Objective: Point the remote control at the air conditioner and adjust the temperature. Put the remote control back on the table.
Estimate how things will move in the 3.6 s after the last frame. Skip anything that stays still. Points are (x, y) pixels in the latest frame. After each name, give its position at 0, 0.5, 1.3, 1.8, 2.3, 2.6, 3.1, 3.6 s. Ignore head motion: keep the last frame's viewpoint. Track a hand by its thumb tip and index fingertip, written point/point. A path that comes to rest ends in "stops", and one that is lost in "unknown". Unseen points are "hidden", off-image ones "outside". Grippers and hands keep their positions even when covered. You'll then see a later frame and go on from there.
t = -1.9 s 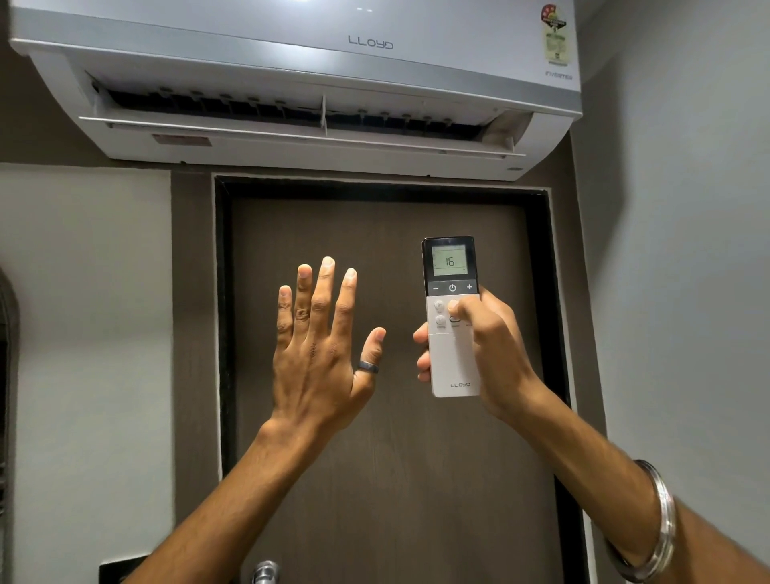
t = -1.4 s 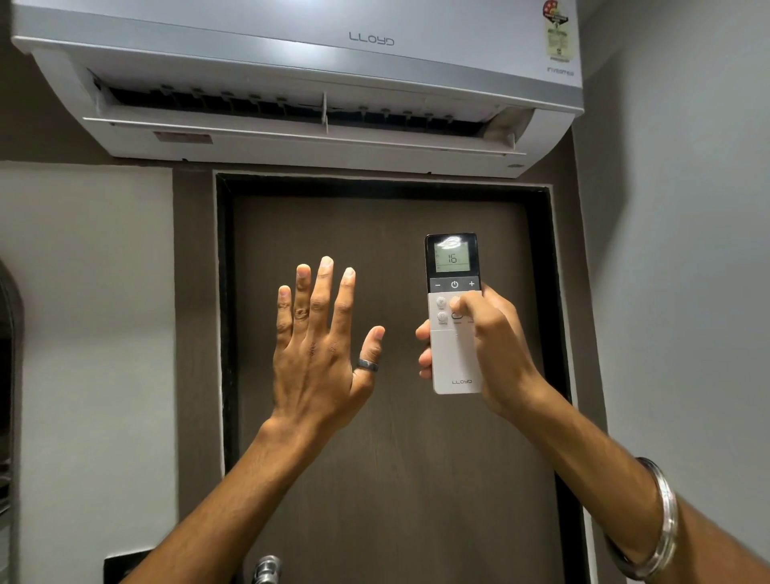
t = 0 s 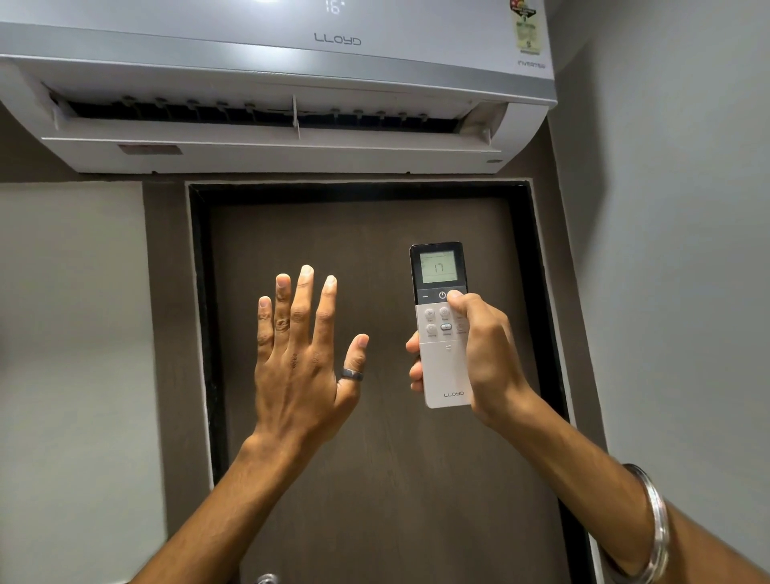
white air conditioner remote: (444, 325) (448, 328) (450, 330) (460, 329) (467, 325) (476, 328) outside outside
left hand: (358, 334)/(323, 276) (357, 335)/(321, 277) (360, 333)/(324, 275) (361, 332)/(324, 273) (370, 324)/(333, 264) (385, 328)/(349, 271) outside outside
right hand: (450, 296)/(422, 319) (453, 298)/(426, 323) (458, 298)/(432, 327) (467, 295)/(436, 326) (476, 291)/(445, 318) (441, 308)/(455, 312) outside outside

